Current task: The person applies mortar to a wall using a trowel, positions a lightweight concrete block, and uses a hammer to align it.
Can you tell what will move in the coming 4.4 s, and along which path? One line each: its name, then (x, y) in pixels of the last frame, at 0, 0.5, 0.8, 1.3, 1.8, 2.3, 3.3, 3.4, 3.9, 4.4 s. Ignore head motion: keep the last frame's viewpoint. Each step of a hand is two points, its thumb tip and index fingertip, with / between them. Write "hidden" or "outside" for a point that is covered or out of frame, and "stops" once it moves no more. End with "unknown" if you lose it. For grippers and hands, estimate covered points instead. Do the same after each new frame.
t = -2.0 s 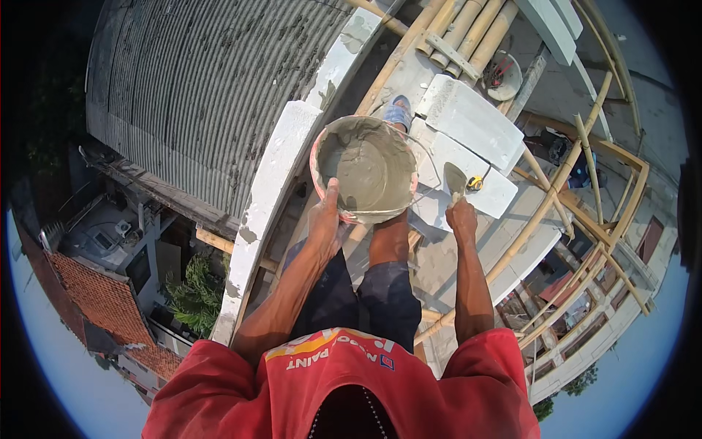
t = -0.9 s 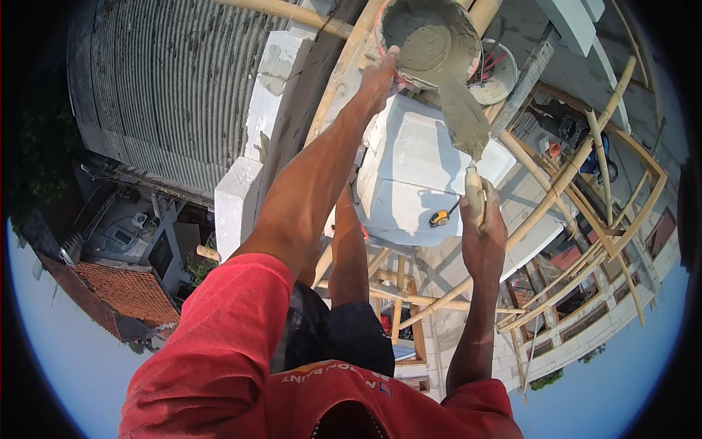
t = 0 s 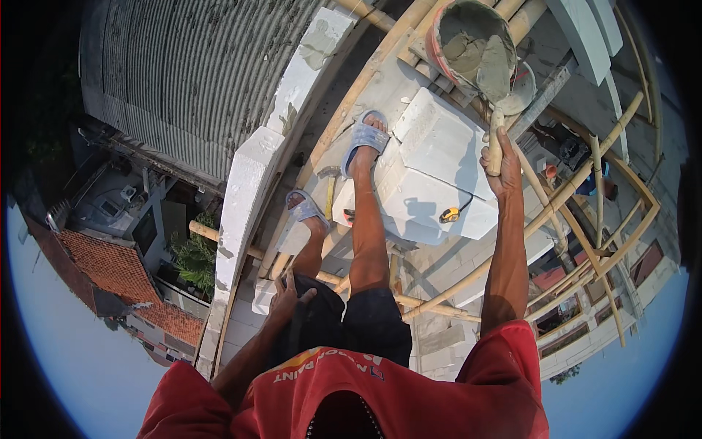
wooden-handled trowel: (496, 99) (361, 128) (308, 116) (316, 72) (367, 44) (493, 62) (394, 85) (385, 79) (344, 30) (379, 19)
left hand: (315, 291)/(287, 270) (311, 281)/(287, 266) (315, 285)/(292, 272) (316, 286)/(294, 273) (318, 284)/(295, 271) (315, 281)/(294, 265) (315, 283)/(293, 269) (316, 283)/(294, 269) (325, 288)/(303, 273) (325, 285)/(303, 270)
right hand: (501, 130)/(491, 129) (379, 166)/(383, 147) (340, 140)/(325, 121) (347, 96)/(331, 77) (379, 84)/(382, 64) (489, 75)/(499, 84) (410, 126)/(411, 113) (398, 119)/(401, 103) (372, 57)/(361, 40) (385, 57)/(395, 41)

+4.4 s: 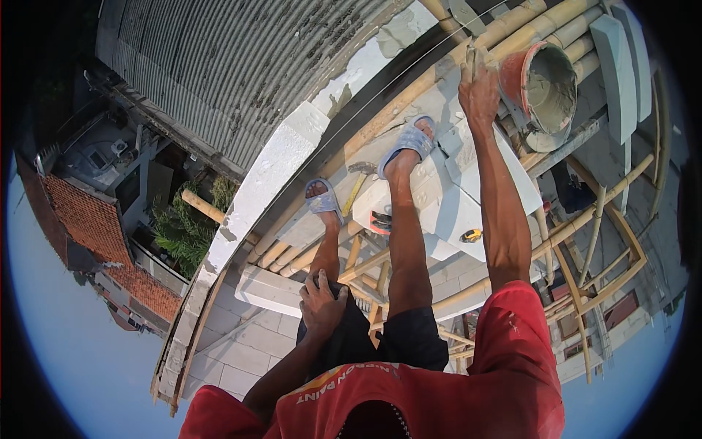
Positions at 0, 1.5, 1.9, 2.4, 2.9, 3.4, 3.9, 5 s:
wooden-handled trowel: (471, 31) (423, 78) (392, 71) (415, 59) (401, 89) (550, 141) (538, 97) (369, 93)
left hand: (344, 291)/(320, 272) (319, 282)/(298, 259) (318, 282)/(295, 260) (323, 284)/(301, 263) (329, 283)/(308, 261) (329, 283)/(308, 263) (331, 283)/(310, 262) (319, 284)/(300, 263)
right hand: (466, 69)/(478, 57) (389, 100)/(414, 94) (367, 94)/(387, 86) (381, 78)/(407, 73) (364, 100)/(389, 103) (525, 164)/(534, 162) (542, 112)/(541, 123) (346, 111)/(367, 103)

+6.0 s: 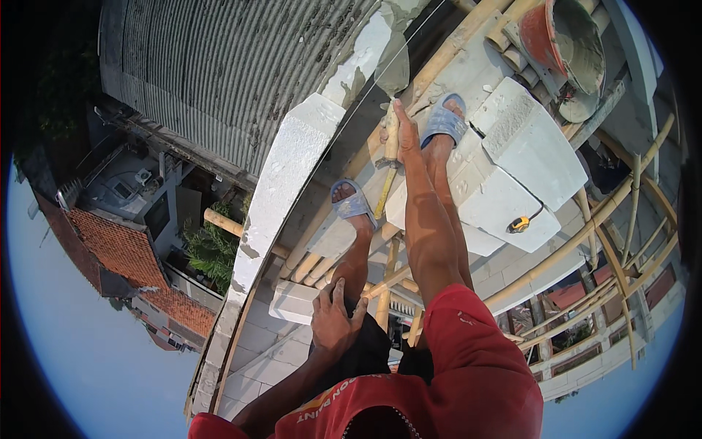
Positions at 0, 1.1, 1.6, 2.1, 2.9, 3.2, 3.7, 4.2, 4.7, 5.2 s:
wooden-handled trowel: (393, 90) (589, 77) (486, 109) (360, 103) (353, 116) (357, 110) (374, 120) (403, 77) (396, 54) (346, 97)
left hand: (365, 303)/(339, 282) (376, 300)/(350, 279) (362, 296)/(336, 275) (353, 302)/(329, 280) (352, 301)/(327, 279) (352, 300)/(328, 278) (357, 301)/(332, 279) (364, 303)/(338, 281) (352, 294)/(328, 269) (350, 290)/(325, 266)
right hand: (398, 100)/(384, 110) (595, 92)/(590, 106) (488, 139)/(475, 137) (374, 105)/(357, 107) (368, 129)/(353, 136) (368, 125)/(352, 132) (379, 134)/(363, 140) (397, 99)/(389, 97) (383, 78)/(394, 67) (340, 118)/(361, 114)

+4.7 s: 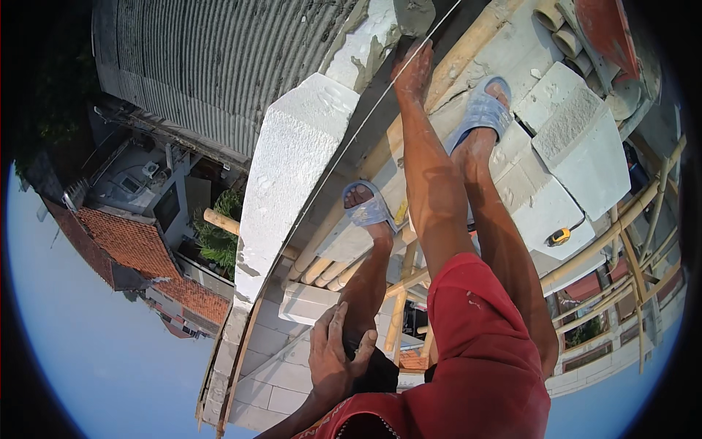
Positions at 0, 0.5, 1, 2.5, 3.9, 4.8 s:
wooden-handled trowel: (412, 26) (352, 81) (484, 143) (629, 62) (348, 120) hidden
left hand: (370, 336)/(340, 306) (367, 333)/(335, 304) (339, 300)/(316, 280) (271, 168)/(268, 175) (300, 177)/(270, 175) (286, 184)/(273, 178)
right hand: (397, 56)/(410, 42) (345, 105)/(371, 100) (465, 191)/(478, 179) (641, 85)/(638, 97) (372, 176)/(379, 151) (660, 117)/(655, 123)

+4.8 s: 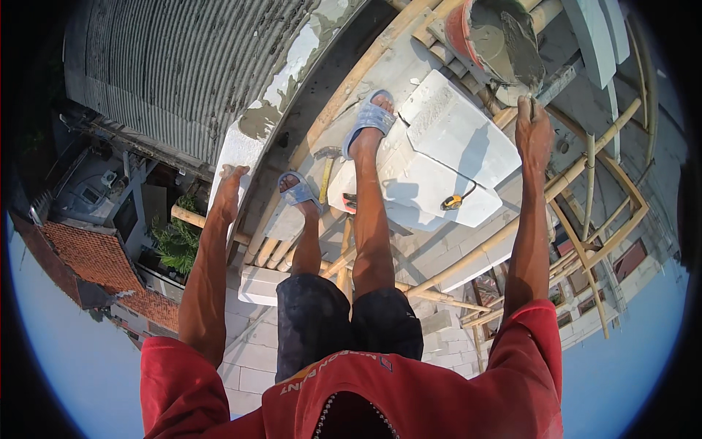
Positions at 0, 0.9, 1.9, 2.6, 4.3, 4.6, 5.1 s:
wooden-handled trowel: (528, 77) (480, 99) (291, 164) (256, 188) (512, 60) (484, 50) (508, 66)
left hand: (242, 168)/(234, 167) (248, 166)/(249, 166) (248, 166)/(249, 169) (241, 185)/(234, 165) (234, 157)/(246, 160) (226, 160)/(232, 164) (231, 163)/(232, 163)
right hand: (518, 97)/(522, 104) (478, 128)/(472, 126) (307, 193)/(312, 172) (263, 201)/(259, 205) (529, 84)/(535, 89) (493, 65)/(501, 79) (508, 91)/(501, 93)

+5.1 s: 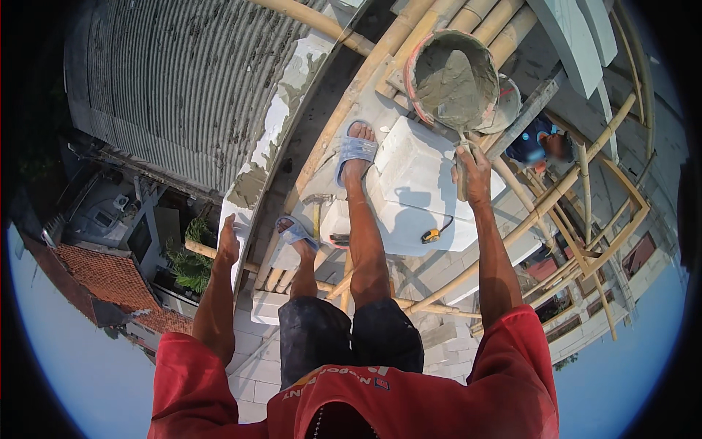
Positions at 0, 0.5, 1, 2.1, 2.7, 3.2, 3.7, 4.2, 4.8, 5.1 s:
wooden-handled trowel: (460, 119) (371, 13) (366, 7) (367, 3) (374, 9) (377, 10) (364, 43) (349, 39) (408, 141) (469, 115)
right hand: (458, 147)/(454, 146) (369, 44)/(379, 39) (367, 47)/(376, 37) (361, 36)/(373, 26) (366, 40)/(381, 32) (366, 43)/(381, 34) (362, 51)/(359, 62) (350, 46)/(349, 59) (418, 171)/(407, 171) (472, 136)/(482, 140)

